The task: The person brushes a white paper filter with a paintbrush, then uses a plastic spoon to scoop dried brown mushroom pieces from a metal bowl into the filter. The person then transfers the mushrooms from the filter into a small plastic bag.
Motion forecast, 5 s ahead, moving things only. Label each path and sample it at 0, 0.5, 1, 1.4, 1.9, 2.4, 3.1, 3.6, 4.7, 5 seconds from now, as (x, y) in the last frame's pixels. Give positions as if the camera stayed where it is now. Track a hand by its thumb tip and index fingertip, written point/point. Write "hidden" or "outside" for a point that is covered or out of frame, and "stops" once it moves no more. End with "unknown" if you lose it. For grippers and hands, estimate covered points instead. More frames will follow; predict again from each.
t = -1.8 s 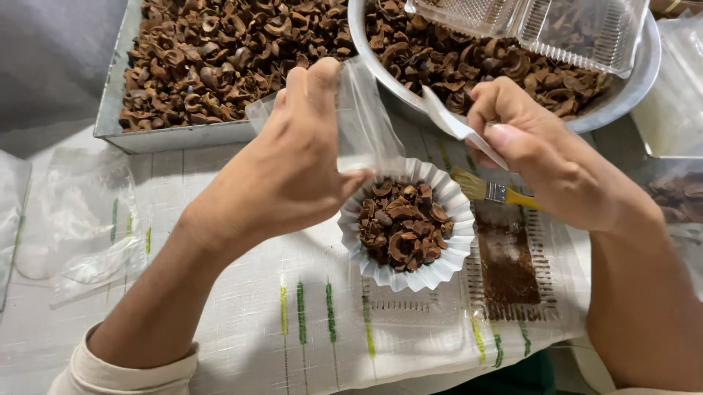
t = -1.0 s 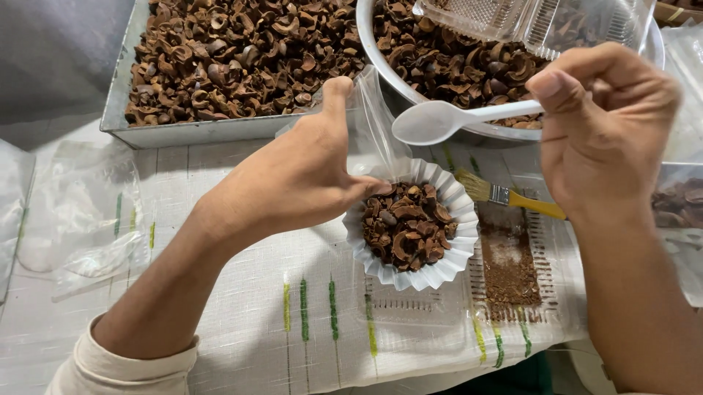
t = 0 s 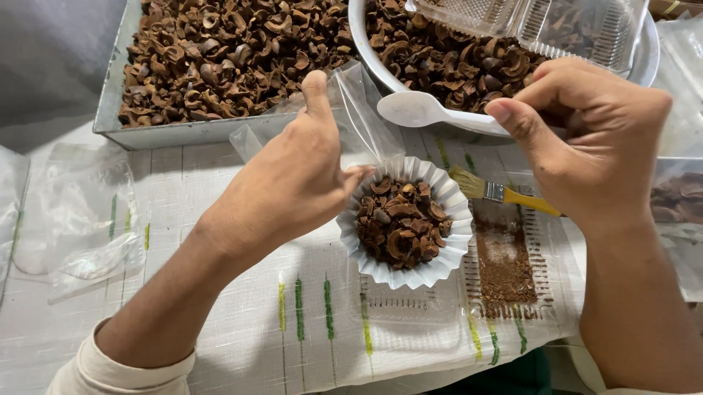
white plastic spoon: (450, 115) (426, 136) (429, 136) (424, 139) (453, 123) (409, 168) (400, 183) (410, 179) (462, 160) (459, 160)
small clear plastic zip bag: (349, 123) (352, 132) (371, 138) (375, 129) (359, 136) (384, 169) (381, 161) (392, 181) (316, 200) (317, 207)
left hand: (370, 174)/(335, 90) (370, 185)/(351, 120) (396, 194)/(376, 111) (406, 191)/(379, 101) (375, 187)/(366, 121) (408, 217)/(391, 154) (401, 212)/(374, 143) (417, 228)/(383, 169) (331, 245)/(311, 185) (336, 247)/(312, 192)
right hand: (484, 97)/(510, 121) (447, 161)/(463, 137) (454, 128)/(454, 127) (458, 134)/(442, 138) (502, 117)/(494, 104) (428, 162)/(421, 150) (457, 171)/(432, 162) (441, 167)/(450, 154) (485, 96)/(458, 106) (482, 121)/(463, 138)

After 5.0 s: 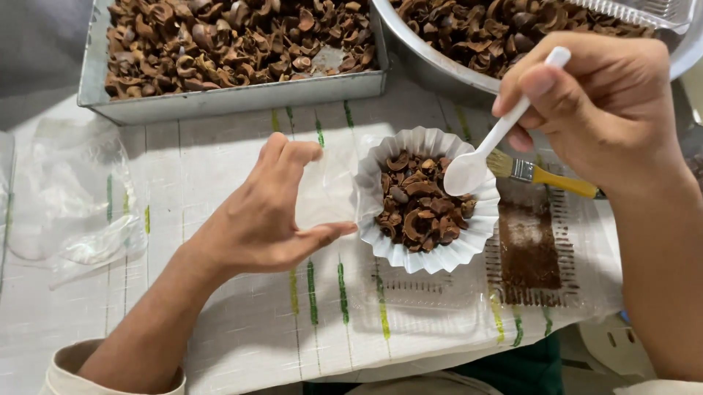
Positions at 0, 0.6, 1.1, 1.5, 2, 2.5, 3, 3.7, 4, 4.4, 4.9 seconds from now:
white plastic spoon: (497, 133) (562, 137) (500, 151) (481, 167) (462, 170) (464, 164) (467, 156) (427, 186) (425, 184) (425, 180) (474, 147)
small clear plastic zip bag: (330, 187) (335, 177) (336, 177) (335, 177) (338, 178) (338, 179) (341, 188) (354, 206) (353, 206) (354, 208) (334, 180)
left hand: (351, 230)/(324, 170) (350, 221)/(319, 144) (356, 223)/(319, 144) (355, 223)/(319, 142) (356, 222)/(319, 143) (356, 225)/(321, 147) (361, 233)/(329, 168) (373, 251)/(343, 181) (374, 249)/(347, 178) (372, 248)/(342, 183) (350, 223)/(316, 160)
right hand: (530, 85)/(500, 106) (633, 104)/(595, 107) (524, 123)/(515, 131) (489, 164)/(493, 161) (475, 166)/(478, 158) (463, 166)/(472, 157) (477, 150)/(490, 143) (445, 187)/(444, 176) (447, 193)/(447, 182) (456, 182)/(455, 170) (515, 146)/(498, 139)

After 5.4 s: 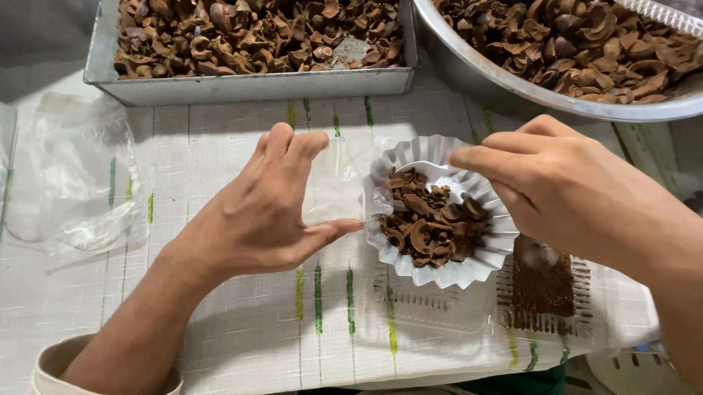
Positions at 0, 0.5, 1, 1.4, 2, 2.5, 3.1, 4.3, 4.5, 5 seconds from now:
white plastic spoon: (445, 170) (446, 167) (448, 178) (452, 175) (462, 166) (456, 161) (471, 148) (440, 154) (445, 150) (456, 167)
small clear plastic zip bag: (341, 183) (341, 179) (343, 182) (343, 181) (344, 186) (362, 214) (352, 202) (327, 183) (326, 181) (332, 193)
left hand: (357, 229)/(327, 146) (361, 224)/(329, 152) (365, 226)/(328, 154) (365, 228)/(329, 146) (365, 236)/(336, 157) (382, 262)/(356, 191) (374, 251)/(343, 180) (353, 232)/(313, 163) (351, 230)/(309, 161) (352, 244)/(316, 165)
right hand: (496, 177)/(455, 161) (501, 169)/(456, 157) (456, 186)/(447, 174) (464, 177)/(455, 167) (474, 167)/(473, 155) (492, 155)/(480, 145) (529, 146)/(501, 143) (457, 165)/(463, 147) (459, 165)/(467, 134) (505, 153)/(485, 164)

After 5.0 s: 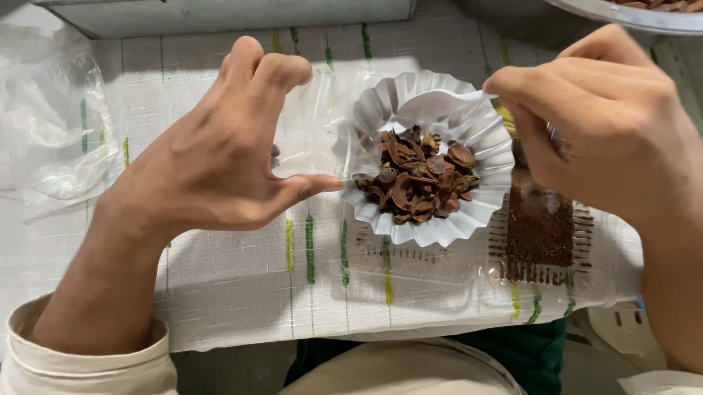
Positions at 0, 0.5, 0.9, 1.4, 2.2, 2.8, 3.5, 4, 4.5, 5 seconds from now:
white plastic spoon: (461, 101) (452, 127) (452, 132) (461, 123) (472, 120) (451, 139) (482, 93) (453, 107) (434, 121) (429, 140)
small clear plastic zip bag: (316, 129) (316, 125) (318, 126) (318, 126) (324, 139) (342, 165) (332, 145) (324, 139) (332, 142) (321, 135)
left hand: (341, 188)/(297, 96) (345, 189)/(299, 100) (344, 188)/(301, 96) (343, 182)/(295, 99) (349, 185)/(306, 118) (368, 220)/(329, 145) (358, 194)/(309, 124) (354, 188)/(294, 103) (358, 199)/(305, 106) (356, 191)/(298, 99)
right hand: (521, 82)/(496, 95) (489, 113)/(477, 112) (476, 125)/(464, 129) (482, 112)/(474, 105) (514, 116)/(508, 87) (484, 134)/(480, 109) (544, 97)/(542, 88) (499, 93)/(492, 101) (489, 107)/(460, 110) (457, 137)/(442, 133)

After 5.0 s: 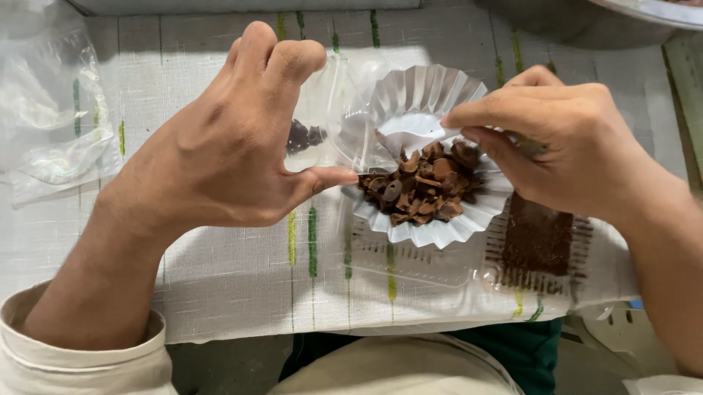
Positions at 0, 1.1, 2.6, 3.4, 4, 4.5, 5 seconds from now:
white plastic spoon: (439, 133) (455, 130) (468, 125) (435, 142) (516, 100) (482, 135) (459, 148)
small clear plastic zip bag: (332, 123) (327, 109) (355, 154) (359, 152) (361, 162) (356, 147) (350, 144)
left hand: (365, 182)/(309, 84) (359, 168)/(298, 80) (373, 209)/(326, 135) (375, 214)/(336, 132) (362, 225)/(336, 111) (367, 209)/(333, 98) (369, 209)/(328, 103)
right hand: (468, 131)/(454, 126) (468, 138)/(467, 116) (496, 125)/(497, 106) (498, 131)/(475, 126) (585, 91)/(545, 84) (525, 125)/(504, 125) (484, 148)/(468, 139)

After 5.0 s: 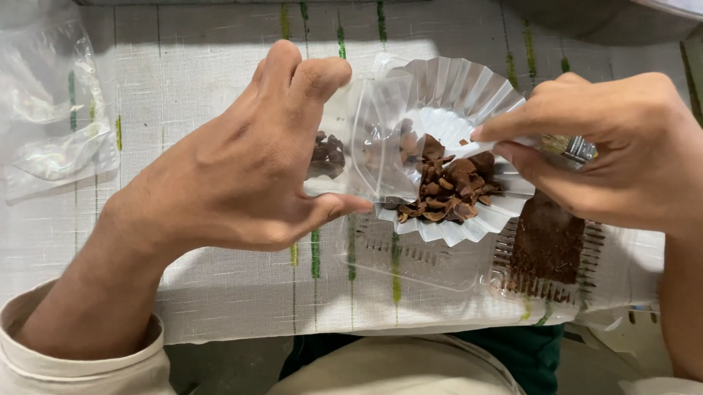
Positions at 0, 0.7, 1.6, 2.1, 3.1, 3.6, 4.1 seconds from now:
white plastic spoon: (470, 148) (491, 123) (511, 103) (403, 122) (453, 96) (472, 86) (454, 118)
small clear plastic zip bag: (357, 143) (352, 136) (351, 135) (347, 129) (346, 121) (344, 126) (346, 129)
left hand: (375, 211)/(334, 99) (375, 197)/(322, 114) (370, 192)/(311, 142) (373, 184)/(321, 115) (371, 173)/(323, 91) (367, 185)/(312, 107) (369, 186)/(311, 109)
right hand: (497, 148)/(480, 138) (524, 113)/(507, 100) (561, 94)/(531, 85) (434, 125)/(417, 103) unknown

